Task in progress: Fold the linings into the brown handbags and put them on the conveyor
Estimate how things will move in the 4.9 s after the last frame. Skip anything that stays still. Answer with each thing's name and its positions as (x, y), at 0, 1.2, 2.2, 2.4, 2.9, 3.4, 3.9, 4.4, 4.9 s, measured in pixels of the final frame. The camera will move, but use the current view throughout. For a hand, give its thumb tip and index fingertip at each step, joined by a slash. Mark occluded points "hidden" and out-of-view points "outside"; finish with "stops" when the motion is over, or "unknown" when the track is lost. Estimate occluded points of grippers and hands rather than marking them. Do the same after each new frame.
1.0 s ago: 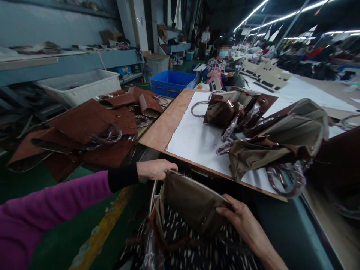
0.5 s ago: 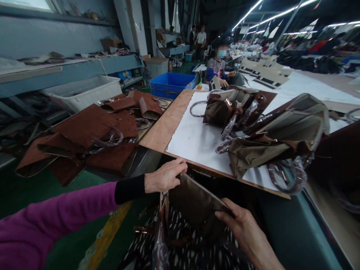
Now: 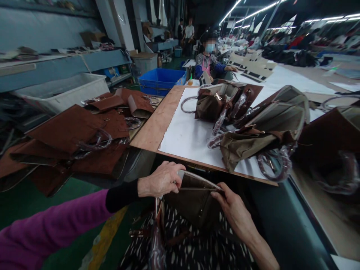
brown handbag with olive lining: (187, 210) (190, 203) (189, 204) (188, 203) (186, 202) (185, 201) (180, 201) (180, 202) (183, 202)
left hand: (178, 190)/(176, 192) (182, 171)/(179, 175) (181, 170)/(180, 175) (181, 171)/(180, 175) (180, 171)/(180, 175) (177, 174)/(178, 166) (165, 170)/(172, 169) (172, 170)/(172, 172) (174, 167)/(173, 170)
right hand: (214, 193)/(214, 194) (215, 187)/(210, 183) (211, 184)/(207, 183) (207, 182)/(205, 180) (201, 178)/(200, 177) (193, 175)/(192, 177) (192, 174)/(191, 175) (192, 174)/(191, 176) (192, 174)/(192, 178)

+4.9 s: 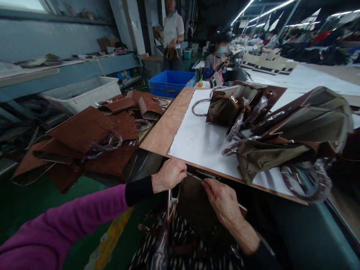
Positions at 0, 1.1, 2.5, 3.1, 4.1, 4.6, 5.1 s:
brown handbag with olive lining: (194, 214) (193, 211) (197, 226) (197, 227) (194, 228) (196, 230) (198, 233)
left hand: (185, 174)/(183, 177) (183, 174)/(188, 170) (190, 182)/(196, 179) (191, 181)/(195, 182) (167, 203)/(172, 198) (168, 193)/(175, 186) (181, 193)/(184, 187)
right hand: (205, 183)/(204, 187) (196, 179)/(195, 180) (202, 183)/(205, 191) (199, 182)/(197, 181) (199, 189)/(196, 192) (201, 190)/(198, 194) (202, 192)/(199, 195)

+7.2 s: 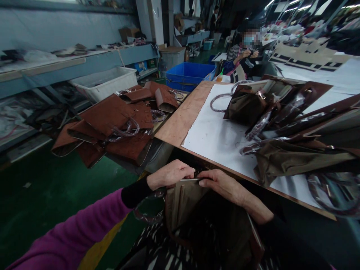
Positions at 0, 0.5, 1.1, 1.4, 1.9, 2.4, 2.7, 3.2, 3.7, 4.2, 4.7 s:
brown handbag with olive lining: (207, 224) (204, 224) (207, 229) (209, 228) (212, 231) (212, 231) (211, 230) (212, 228) (210, 226) (207, 225) (206, 223)
left hand: (194, 172)/(190, 183) (185, 185)/(183, 190) (183, 194)/(188, 185) (181, 189)/(188, 184) (185, 194)/(192, 192) (189, 193)/(194, 193) (190, 193)/(196, 191) (187, 190)/(191, 192) (188, 192)/(193, 197) (189, 193)/(194, 197) (189, 192)/(191, 198)
right hand: (200, 183)/(196, 186) (196, 182)/(198, 190) (194, 186)/(203, 195) (198, 185)/(209, 193) (202, 189)/(211, 192) (199, 187)/(207, 194) (200, 185)/(204, 192) (200, 185)/(204, 192) (198, 184)/(200, 190) (198, 183)/(199, 187) (196, 181)/(198, 186)

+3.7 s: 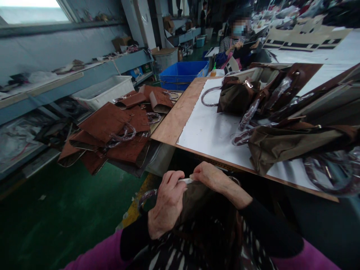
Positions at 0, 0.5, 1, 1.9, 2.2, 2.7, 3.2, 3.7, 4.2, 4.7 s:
left hand: (182, 186)/(187, 191) (182, 187)/(188, 191) (182, 187)/(186, 193) (180, 179)/(185, 170) (184, 184)/(184, 178) (182, 179)/(187, 177) (186, 179)/(188, 183) (181, 176)/(184, 179) (185, 178)/(187, 171) (187, 180)/(180, 188)
right hand: (193, 178)/(196, 184) (193, 177)/(195, 181) (192, 176)/(194, 180) (192, 176)/(191, 181) (197, 184)/(191, 181) (198, 183)/(194, 182) (201, 181)/(199, 177) (199, 178)/(196, 178) (195, 177)/(192, 180) (201, 180)/(197, 181)

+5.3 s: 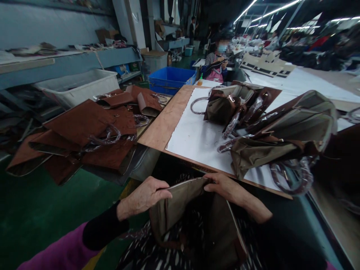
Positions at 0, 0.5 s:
brown handbag with olive lining: (194, 223) (199, 232)
right hand: (207, 187)/(203, 186) (215, 194)/(209, 189)

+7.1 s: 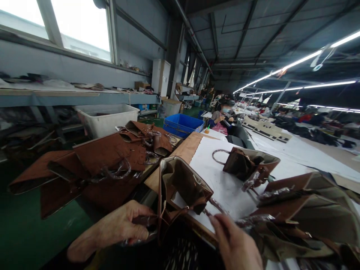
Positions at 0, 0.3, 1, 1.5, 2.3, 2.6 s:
brown handbag with olive lining: (181, 191) (178, 196) outside outside outside outside
left hand: (149, 237)/(155, 240) (145, 244)/(154, 243) (161, 260)/(162, 242) outside/(211, 268) outside outside
right hand: (211, 217)/(209, 218) (196, 195)/(197, 189) outside outside outside outside

